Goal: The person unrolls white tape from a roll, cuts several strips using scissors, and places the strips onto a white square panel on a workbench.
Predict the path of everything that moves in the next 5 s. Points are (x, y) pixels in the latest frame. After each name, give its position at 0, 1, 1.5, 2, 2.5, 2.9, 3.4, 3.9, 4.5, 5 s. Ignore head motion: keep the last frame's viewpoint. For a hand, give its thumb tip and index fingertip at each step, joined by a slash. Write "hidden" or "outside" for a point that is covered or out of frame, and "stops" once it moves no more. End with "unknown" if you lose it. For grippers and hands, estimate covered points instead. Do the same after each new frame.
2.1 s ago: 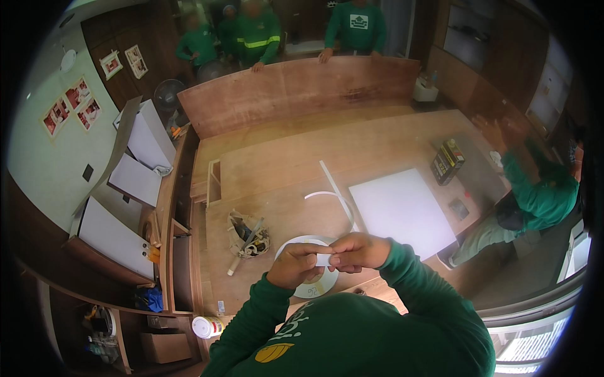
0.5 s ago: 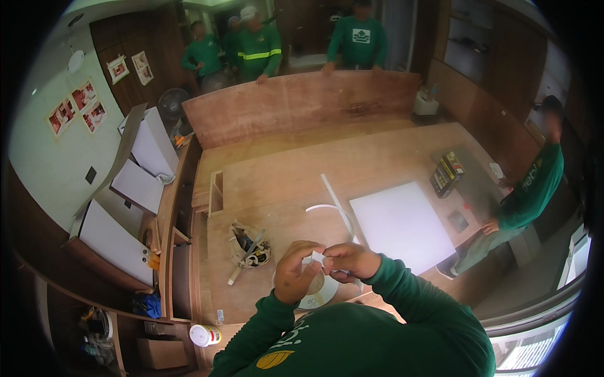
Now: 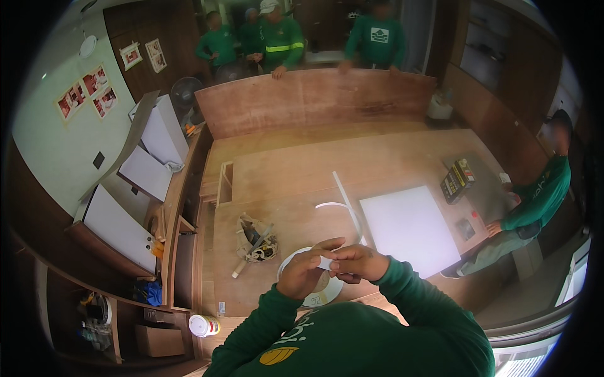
white tape strip: (326, 263) (327, 242) (320, 246) (295, 248) (260, 259) (254, 270) (255, 270) (273, 288) (279, 290) (278, 291)
left hand: (314, 258)/(337, 255) (326, 248)/(336, 235) (323, 246)/(334, 236) (263, 236)/(279, 233) (181, 251)/(192, 244) (165, 266)/(172, 260) (170, 269)/(176, 264) (204, 294)/(208, 292) (216, 304)/(218, 302) (217, 303)/(216, 302)
right hand: (333, 265)/(333, 275) (336, 248)/(334, 261) (329, 252)/(327, 262) (332, 259)/(334, 268) (338, 260)/(338, 265) (334, 263)/(337, 267) (336, 262)/(338, 264) (336, 274)/(337, 273) stops

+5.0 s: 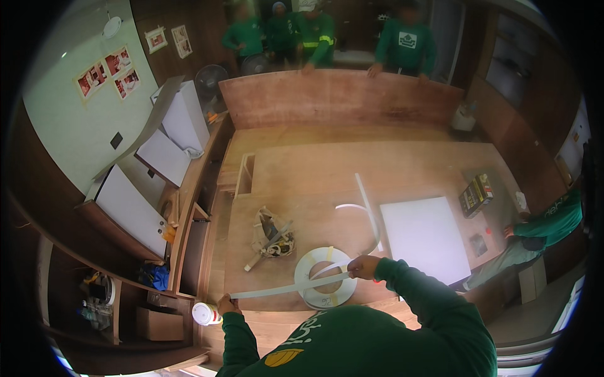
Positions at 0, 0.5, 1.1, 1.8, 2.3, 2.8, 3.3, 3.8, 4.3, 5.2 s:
white tape strip: (291, 288) (290, 289) (302, 280) (302, 277) (310, 261) (311, 262) (305, 282) stops
left hand: (226, 294)/(224, 293) (227, 296)/(224, 294) (240, 286)/(235, 285) (329, 283)/(331, 285) (330, 281)/(328, 282) (328, 278)/(327, 279) (334, 279)/(332, 281) stops
right hand: (351, 276)/(350, 275) (352, 275)/(352, 277) (346, 274)/(344, 272) (336, 282)/(335, 280) (342, 271)/(339, 267) (377, 282)/(375, 280) (356, 93)/(353, 73) (365, 269)/(368, 269) (368, 279)/(366, 276) (378, 290)/(379, 292)

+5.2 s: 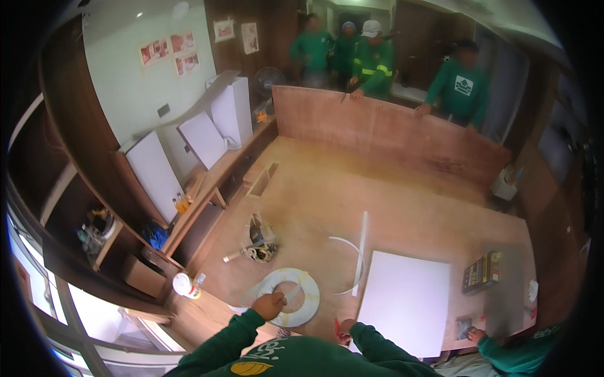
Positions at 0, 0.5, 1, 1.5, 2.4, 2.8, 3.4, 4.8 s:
white tape strip: (255, 293) (253, 294) (278, 278) (268, 294) (263, 293) (266, 293) (267, 292) (261, 289)
red-handled scissors: (339, 328) (339, 321) (313, 306) (285, 304) (279, 300) (281, 300) (283, 301) (332, 317)
left hand: (283, 301)/(283, 302) (286, 295)/(286, 297) (274, 285)/(274, 288) (264, 297)/(266, 303) (262, 294)/(267, 300) (264, 294)/(268, 300) (265, 292)/(269, 298) (260, 300)/(261, 302)
right hand: (336, 332)/(336, 334) (341, 326)/(339, 326) (325, 309)/(315, 315) (288, 314)/(289, 318) (281, 308)/(284, 313) (282, 310)/(286, 313) (282, 311)/(287, 312) (327, 322)/(330, 322)

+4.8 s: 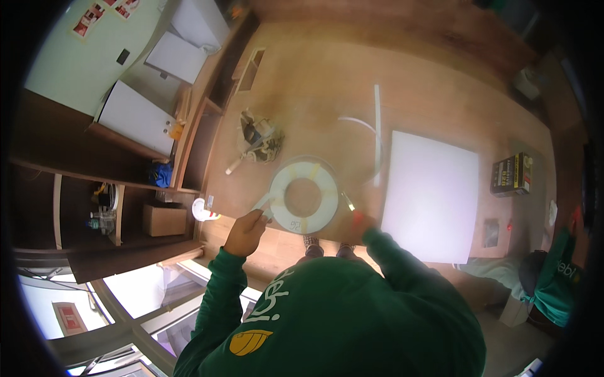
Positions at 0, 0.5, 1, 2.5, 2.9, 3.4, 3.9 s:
white tape strip: (263, 205) (256, 223) (314, 193) (316, 164) (297, 154) (288, 158) (300, 193)
curved white tape strip: hidden (250, 188) (328, 187) (418, 212) stops
left hand: (265, 219)/(267, 220) (247, 210)/(253, 204) (310, 181)/(313, 172) (337, 200)/(344, 185) (339, 196)/(343, 185) (306, 160)/(308, 151) (245, 147)/(248, 139)
right hand: (350, 220)/(353, 218) (343, 230)/(345, 221) (327, 220)/(326, 220) (347, 212)/(344, 215) (342, 205)/(341, 211) (356, 217)/(357, 227) (372, 258)/(371, 265)

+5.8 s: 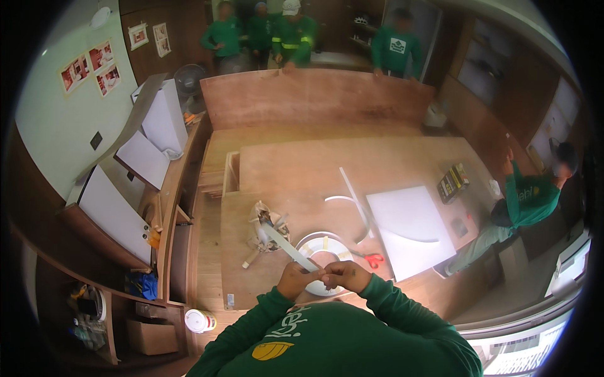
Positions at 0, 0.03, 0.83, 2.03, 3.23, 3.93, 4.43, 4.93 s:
white tape strip: (288, 247) (287, 245) (251, 234) (280, 250) (283, 250) (325, 208) (325, 159) (330, 195)
left hand: (322, 274)/(323, 272) (322, 273)/(323, 271) (280, 236)/(283, 232) (225, 209)/(226, 205) (201, 206)/(205, 207) (213, 230)/(216, 229) (217, 327)/(218, 324) (240, 353)/(239, 354)
right hand: (328, 282)/(322, 280) (327, 281)/(322, 280) (321, 286)/(330, 292) (345, 301)/(350, 308) (358, 291)/(359, 293) (404, 222)/(401, 223) (382, 184)/(381, 181) (346, 235)/(344, 232)

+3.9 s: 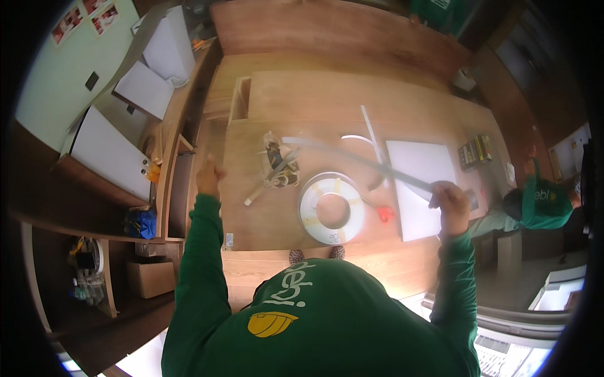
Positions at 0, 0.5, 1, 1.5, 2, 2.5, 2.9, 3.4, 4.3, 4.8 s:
white tape strip: (363, 160) (360, 93) (351, 136) (356, 136) stops
curled white tape strip: (373, 142) (373, 142) (373, 142) (373, 142) (372, 124) (340, 126) (353, 138) (317, 131) (334, 173) (334, 188)
left hand: (214, 164)/(217, 162) (214, 267)/(215, 263) (235, 299)/(234, 299) (256, 301)/(255, 307) (287, 253)/(284, 251) (377, 146)/(375, 143) (392, 165)/(392, 155) (361, 150)/(360, 140) (266, 134)/(265, 126) (246, 146)/(243, 141)
right hand: (436, 188)/(432, 188) (414, 136)/(413, 132) (360, 180)/(358, 176) (376, 186)/(377, 188) (385, 167)/(381, 169) (390, 178)/(384, 180) (385, 170)/(380, 175) (391, 180)/(394, 187) (424, 212)/(427, 218) (425, 221)/(431, 225)

